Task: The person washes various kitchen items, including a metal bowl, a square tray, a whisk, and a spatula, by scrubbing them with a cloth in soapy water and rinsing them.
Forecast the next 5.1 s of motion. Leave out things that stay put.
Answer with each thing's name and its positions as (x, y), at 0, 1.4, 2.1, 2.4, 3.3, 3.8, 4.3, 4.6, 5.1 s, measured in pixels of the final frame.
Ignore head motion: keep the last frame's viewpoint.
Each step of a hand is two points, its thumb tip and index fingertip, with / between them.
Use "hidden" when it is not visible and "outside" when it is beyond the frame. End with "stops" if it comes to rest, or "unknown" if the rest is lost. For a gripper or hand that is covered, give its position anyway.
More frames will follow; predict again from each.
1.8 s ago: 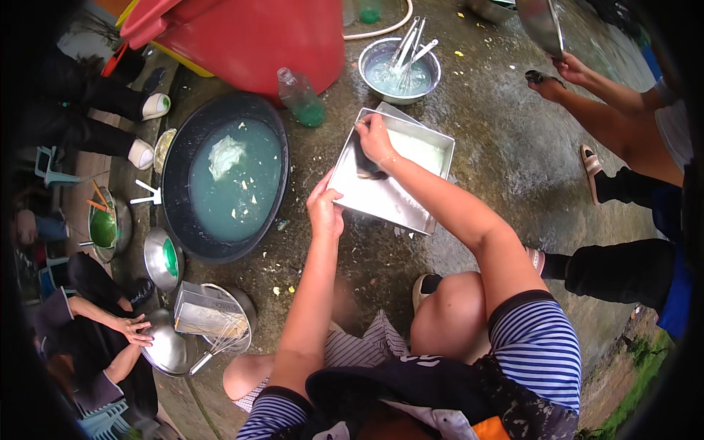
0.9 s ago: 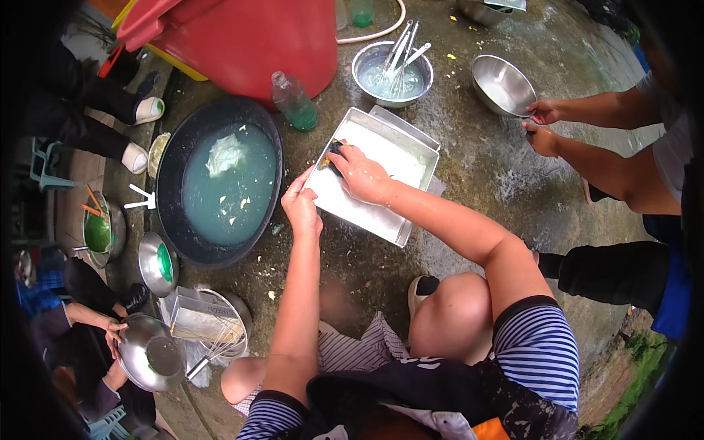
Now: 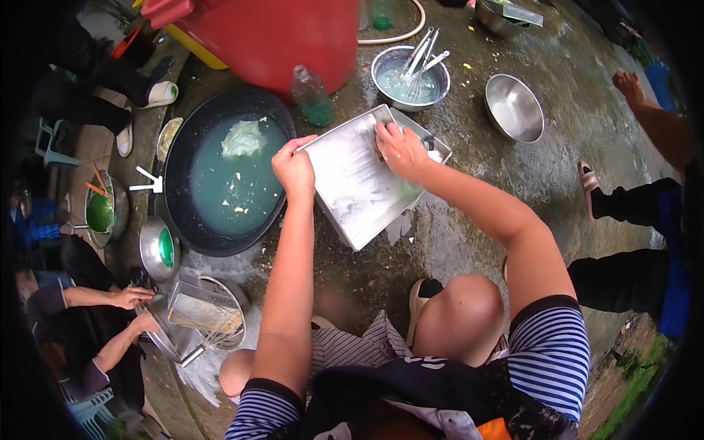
square metal tray: (361, 176) (364, 178) (397, 165) (382, 141) (374, 152) (374, 143) (370, 152) (367, 155) (360, 156)
dark multicolored cloth: (387, 146) (374, 143) (379, 138) (318, 163) (339, 194) (329, 177) (354, 175) (365, 149) (354, 157)
left hand: (302, 158)/(312, 137) (310, 178)/(309, 158) (318, 158)/(323, 149) (295, 140)/(316, 133) (303, 158)/(298, 147) (301, 146)/(302, 137) (308, 145)/(312, 142) (306, 151)/(312, 147) (307, 176)/(310, 169)
right hand: (386, 148)/(385, 142) (381, 147)/(378, 131) (372, 124)/(371, 106) (329, 164)/(319, 147) (344, 193)/(336, 183) (346, 178)/(334, 165) (352, 186)/(346, 183) (370, 158)/(356, 151) (365, 173)/(352, 156)

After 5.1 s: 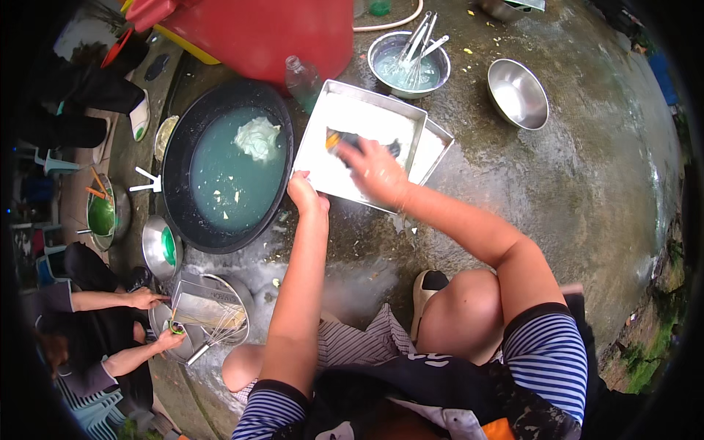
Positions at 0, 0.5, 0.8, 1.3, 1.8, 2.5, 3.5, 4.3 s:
square metal tray: (359, 145) (377, 153) (372, 150) (357, 136) (379, 126) (391, 137) (379, 142) (380, 145)
dark multicolored cloth: (352, 147) (348, 154) (386, 125) (357, 149) (349, 164) (392, 115) (376, 102) (380, 107)
left hand: (305, 168)/(308, 160) (332, 186)/(328, 172) (334, 189)/(326, 173) (314, 177)/(297, 160) (330, 155)/(311, 139) (337, 101)/(339, 132) (317, 123)/(332, 149) (356, 141)/(343, 160)
right hand: (364, 163)/(350, 146) (360, 164)/(342, 154) (387, 140)/(379, 120) (374, 160)/(371, 145) (363, 183)/(357, 165) (408, 140)/(403, 126) (391, 111)/(388, 106) (387, 88)/(381, 92)

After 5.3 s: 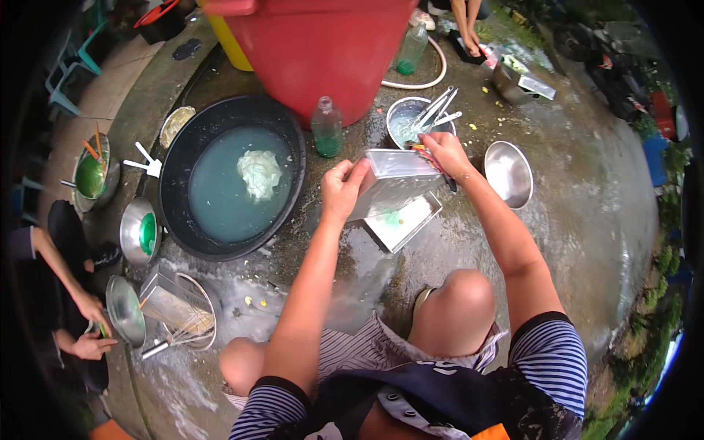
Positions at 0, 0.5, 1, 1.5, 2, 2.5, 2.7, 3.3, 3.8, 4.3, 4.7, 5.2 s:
square metal tray: (396, 181) (391, 171) (393, 181) (390, 194) (365, 185) (388, 174) (472, 191) (494, 243) (490, 239) stops
dark multicolored cloth: (431, 157) (384, 134) (416, 151) (403, 127) (399, 135) (443, 188) (502, 211) (481, 259) (395, 197) (388, 198) stops
metal wire whisk: (429, 113) (429, 113) (429, 113) (429, 113) (429, 113) (429, 113) (429, 113) (429, 113) (429, 113) (429, 113) (435, 117) (434, 139)
metal wire whisk: (436, 118) (436, 118) (436, 118) (436, 118) (436, 118) (436, 118) (436, 118) (436, 118) (436, 118) (436, 118) (440, 124) (437, 143)
white spatula with purple-stained head: (444, 121) (444, 121) (444, 121) (444, 121) (444, 121) (444, 121) (444, 121) (444, 121) (444, 121) (444, 121) (439, 120) (435, 148)
left hand: (370, 161)/(358, 181) (371, 165)/(349, 187) (337, 175)/(343, 189) (343, 178)/(353, 188) (319, 184)/(330, 184) (334, 190)/(347, 188) (395, 204)/(402, 208) (349, 220)/(330, 211) (354, 226)/(335, 215) stops
right hand: (422, 137)/(426, 148) (398, 108)/(398, 122) (417, 140)/(410, 137) (410, 138)/(410, 126) (407, 159)/(410, 139) (443, 171)/(429, 172) (496, 204)/(490, 199) (474, 263)/(481, 258) (402, 201)/(403, 187) (399, 211)/(399, 201) (440, 105)/(431, 93) (428, 158)/(439, 150)

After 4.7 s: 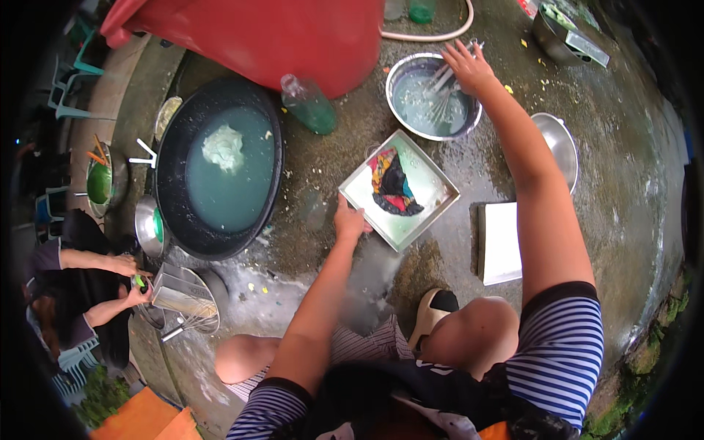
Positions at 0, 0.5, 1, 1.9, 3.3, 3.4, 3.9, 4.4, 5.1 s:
dark multicolored cloth: (392, 183) (392, 183) (392, 183) (392, 183) (437, 199) (435, 195) (384, 154) (431, 169) (415, 166)
metal wire whisk: (444, 82) (443, 113) (428, 107) (444, 137) (373, 188) (372, 184) (404, 224) (419, 201) (413, 219)
metal wire whisk: (450, 92) (446, 118) (431, 111) (451, 144) (432, 213) stops
white spatula with purple-stained head: (453, 84) (448, 120) (435, 108) (435, 130) (421, 198) stops
white spatula with purple-stained head: hidden hidden hidden (441, 138) (416, 205) stops
left hand: (360, 211)/(336, 192) (356, 213)/(331, 195) (361, 209)/(337, 191) (429, 154)/(422, 150) (380, 195)/(377, 202) (378, 188)/(375, 193) (400, 188)/(399, 175) (404, 209)/(398, 218) (406, 214)/(400, 238)
right hand: (453, 65)/(440, 49) (436, 135)/(454, 122) (458, 120)/(457, 117) (430, 164)/(439, 145) (441, 177)/(437, 174) (442, 173)/(436, 169) (384, 171)/(382, 159) (444, 144)/(430, 149) (426, 143)/(419, 150)

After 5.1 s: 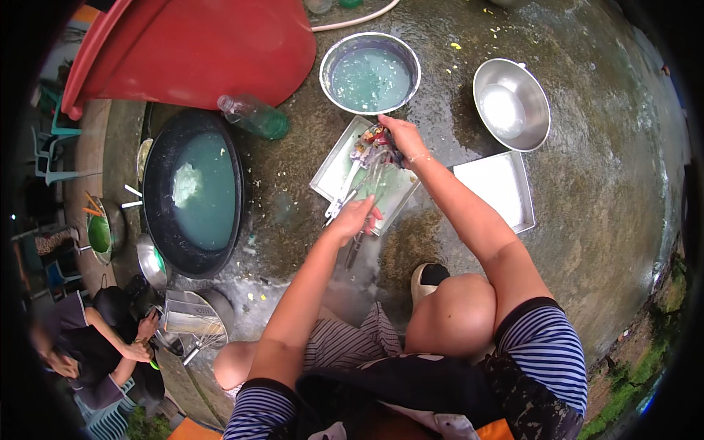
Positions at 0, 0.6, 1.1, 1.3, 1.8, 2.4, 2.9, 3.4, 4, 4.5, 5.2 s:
dark multicolored cloth: (378, 144) (374, 130) (366, 169) (381, 153) (405, 145) (388, 156) (372, 159) (385, 130) (394, 149) (381, 156) (336, 168)
metal wire whisk: (368, 196) (369, 203) (355, 215) (369, 189) (365, 194) (340, 208) (341, 193) (363, 197) (363, 201) (356, 202) (282, 142)
left hand: (375, 194)/(375, 218) (370, 182)/(375, 214) (349, 172)/(363, 198) (364, 172)/(383, 186) (367, 189)/(371, 210) (352, 193)/(352, 214) (355, 179)/(360, 190) (368, 186)/(373, 197) (367, 197)/(368, 212) (362, 178)/(371, 192) (301, 129)/(324, 145)
right hand: (381, 118)/(377, 127) (371, 119)/(376, 116) (362, 159)/(365, 143) (373, 143)/(374, 134) (389, 143)/(387, 135) (390, 153)/(380, 138) (378, 138)/(372, 139) (375, 143)/(380, 127) (383, 124)/(378, 131) (365, 166)/(380, 154) (343, 184)/(343, 161)

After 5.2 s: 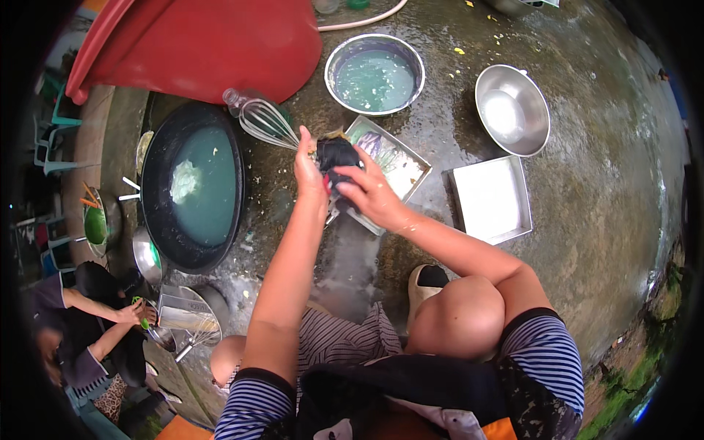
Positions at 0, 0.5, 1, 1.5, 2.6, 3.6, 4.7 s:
dark multicolored cloth: (339, 165) (349, 195) (504, 222) (518, 217) (374, 176) (390, 183) (390, 183)
metal wire whisk: (288, 135) (298, 152) (485, 183) (503, 210) (508, 216) (508, 216) hidden
metal wire whisk: (365, 177) (365, 177) (365, 177) (345, 173) (351, 185) stops
white spatula with purple-stained head: (370, 148) (370, 148) (370, 148) (345, 174) (358, 177) (346, 105) (354, 102)
white spatula with purple-stained head: (350, 176) (350, 176) (350, 176) (342, 182) (363, 190) (363, 190) (358, 156)
left hand: (304, 126)/(326, 143) (291, 122)/(299, 134) (353, 183)/(339, 165) (348, 192)/(344, 189) (334, 184)/(330, 191) (345, 102)/(352, 116) (340, 186)/(339, 194)
right hand: (345, 182)/(345, 159) (343, 204)/(344, 191) (495, 232)/(502, 221) (516, 226)/(526, 216) (383, 177)/(374, 173) (358, 91)/(365, 95) (384, 80)/(388, 80)

